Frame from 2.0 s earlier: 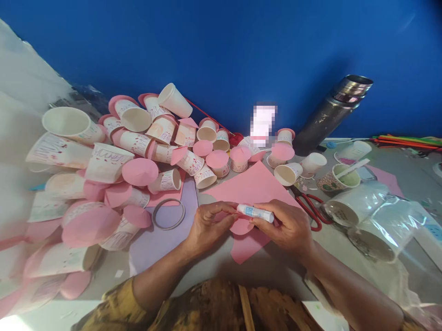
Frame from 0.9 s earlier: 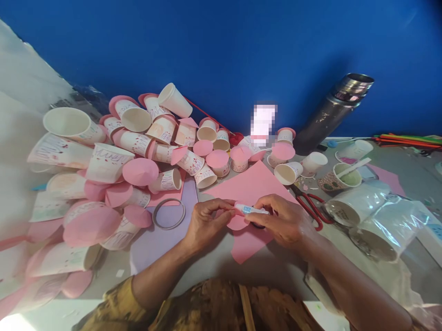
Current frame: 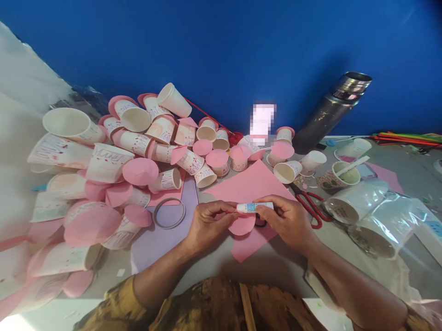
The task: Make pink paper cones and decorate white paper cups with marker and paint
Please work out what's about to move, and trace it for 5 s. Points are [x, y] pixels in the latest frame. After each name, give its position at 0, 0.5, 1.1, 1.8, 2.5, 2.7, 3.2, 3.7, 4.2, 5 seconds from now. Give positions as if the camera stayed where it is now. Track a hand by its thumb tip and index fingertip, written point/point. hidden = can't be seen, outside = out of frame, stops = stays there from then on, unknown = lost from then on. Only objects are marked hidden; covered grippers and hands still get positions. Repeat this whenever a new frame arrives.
white and blue glue stick: [255, 208] [254, 205] [268, 210] [264, 218] [278, 201] [273, 205] [261, 199] [252, 206] [255, 204] [255, 203]
pink paper cone: [242, 223] [243, 224] [241, 230] [242, 231] [246, 209] [243, 214] [232, 203] [234, 211] [239, 211] [242, 213]
left hand: [238, 213]/[240, 215] [238, 215]/[238, 217] [240, 217]/[236, 221] [240, 218]/[236, 224] [233, 204]/[246, 201] [237, 209]/[246, 205] [241, 209]/[236, 202] [237, 213]/[240, 195] [245, 221]/[245, 195] [244, 224]/[247, 200]
right hand: [255, 205]/[252, 208] [262, 197]/[257, 208] [244, 221]/[246, 214] [247, 217]/[251, 224] [252, 201]/[253, 206] [248, 205]/[249, 208] [250, 205]/[248, 199] [251, 209]/[246, 204] [254, 206]/[249, 198] [254, 206]/[248, 201]

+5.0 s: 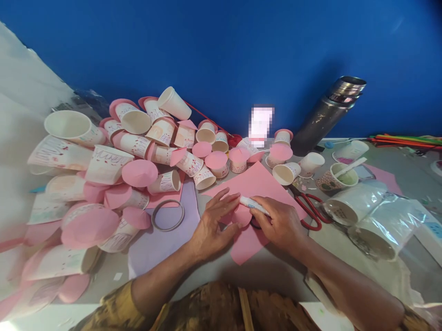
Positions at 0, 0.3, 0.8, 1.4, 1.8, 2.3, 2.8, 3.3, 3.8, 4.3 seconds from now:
white and blue glue stick: [254, 205] [253, 206] [252, 207] [274, 190] [276, 190] [275, 195] [266, 200] [265, 204] [260, 216] [260, 217]
pink paper cone: [241, 214] [240, 215] [239, 215] [241, 234] [240, 245] [239, 234] [234, 218] [242, 211] [243, 232] [244, 234]
left hand: [244, 226]/[246, 201] [243, 223]/[245, 200] [243, 222]/[243, 201] [249, 256]/[250, 206] [234, 255]/[241, 230] [239, 244]/[243, 212] [229, 219]/[230, 192] [238, 208]/[237, 201] [242, 220]/[240, 221] [239, 220]/[234, 227]
right hand: [254, 208]/[247, 203] [252, 209]/[246, 206] [251, 210]/[247, 204] [268, 192]/[265, 182] [264, 195]/[268, 195] [258, 199]/[268, 205] [255, 206]/[259, 209] [247, 213]/[253, 210] [243, 222]/[257, 225] [247, 222]/[261, 226]

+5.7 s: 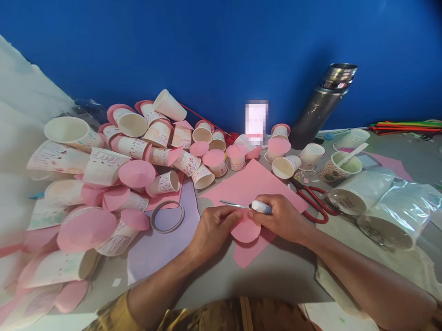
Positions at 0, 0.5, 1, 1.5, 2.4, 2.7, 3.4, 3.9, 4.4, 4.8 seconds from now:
white and blue glue stick: [262, 208] [259, 200] [312, 161] [311, 163] [308, 168] [308, 168] [302, 165] [299, 163] [279, 148] [247, 167]
pink paper cone: [246, 226] [239, 226] [237, 216] [234, 207] [246, 206] [240, 212] [236, 194] [234, 193] [231, 194] [232, 198]
left hand: [241, 212]/[241, 221] [240, 210]/[234, 228] [237, 204]/[238, 206] [233, 199]/[230, 191] [229, 197]/[239, 197] [245, 217]/[243, 215] [224, 195]/[233, 198] [223, 197]/[232, 200] [215, 197]/[230, 195] [222, 197]/[231, 200]
right hand: [249, 211]/[264, 216] [251, 205]/[251, 209] [302, 158]/[307, 164] [304, 163]/[310, 156] [252, 208]/[245, 191] [249, 213]/[244, 199] [305, 166]/[303, 170] [301, 167]/[299, 168] [289, 149]/[288, 155] [260, 173]/[255, 174]

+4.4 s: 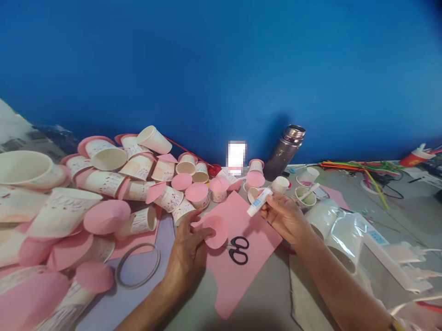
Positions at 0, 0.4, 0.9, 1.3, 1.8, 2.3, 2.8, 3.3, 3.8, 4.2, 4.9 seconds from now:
white and blue glue stick: [260, 202] [234, 218] [230, 223] [228, 227] [228, 234] [218, 244] [219, 241] [221, 240] [224, 236] [218, 245] [219, 247]
pink paper cone: [215, 232] [215, 237] [212, 235] [218, 241] [221, 238] [217, 241] [219, 241] [219, 241] [220, 242] [216, 248] [217, 248]
left hand: [199, 237]/[214, 233] [206, 237]/[215, 238] [214, 236]/[210, 228] [209, 243]/[215, 221] [209, 237]/[216, 224] [203, 221]/[222, 225] [217, 235]/[228, 229] [215, 237]/[223, 245] [215, 235]/[226, 241] [216, 233]/[223, 241] [214, 235]/[221, 231]
right hand: [266, 193]/[265, 196] [243, 214]/[238, 212] [236, 225]/[231, 221] [228, 232]/[226, 229] [233, 240]/[220, 232] [230, 247]/[217, 245] [231, 244]/[218, 240] [231, 243]/[219, 238] [233, 240]/[222, 235] [229, 247]/[218, 245] [229, 247]/[218, 246]

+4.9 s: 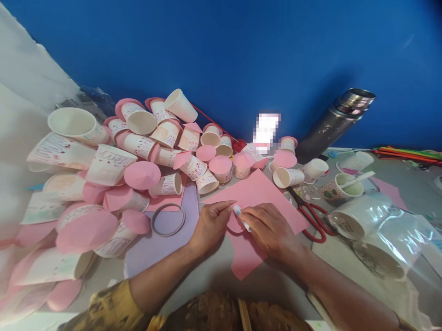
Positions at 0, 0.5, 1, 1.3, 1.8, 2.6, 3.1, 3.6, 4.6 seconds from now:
white and blue glue stick: [243, 219] [242, 218] [248, 215] [241, 219] [243, 219] [244, 219] [245, 218] [250, 214] [268, 194]
left hand: [235, 207]/[241, 205] [234, 208]/[238, 204] [237, 211]/[241, 207] [236, 209]/[237, 209] [236, 209]/[239, 208] [237, 211]/[238, 213] [236, 211]/[234, 213] [238, 214]/[241, 220] [236, 208]/[231, 213]
right hand: [250, 221]/[238, 218] [249, 222]/[238, 219] [253, 218]/[241, 212] [247, 222]/[238, 220] [250, 221]/[239, 218] [249, 221]/[240, 218] [250, 219]/[241, 215] [251, 215]/[245, 210] [271, 195]/[269, 192]

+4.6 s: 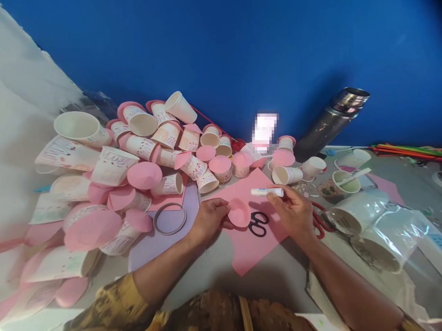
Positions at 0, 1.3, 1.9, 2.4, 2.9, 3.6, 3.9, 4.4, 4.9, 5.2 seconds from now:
pink paper cone: [238, 212] [239, 206] [244, 207] [239, 204] [242, 211] [234, 204] [235, 203] [231, 208] [233, 207] [235, 206]
white paper cup with marker lettering: [287, 175] [287, 175] [287, 175] [287, 175] [287, 175] [286, 174] [290, 176] [279, 190] [258, 213] [255, 209]
left hand: [236, 207]/[231, 212] [236, 204]/[231, 200] [247, 232]/[237, 184] unknown
right hand: [269, 193]/[268, 190] [251, 214]/[257, 222] [249, 217]/[260, 225] [243, 230]/[252, 226] [244, 224]/[253, 229] [288, 179]/[293, 186] [298, 180]/[301, 187] [297, 190]/[300, 200] [273, 209]/[281, 218] [270, 207]/[278, 218]

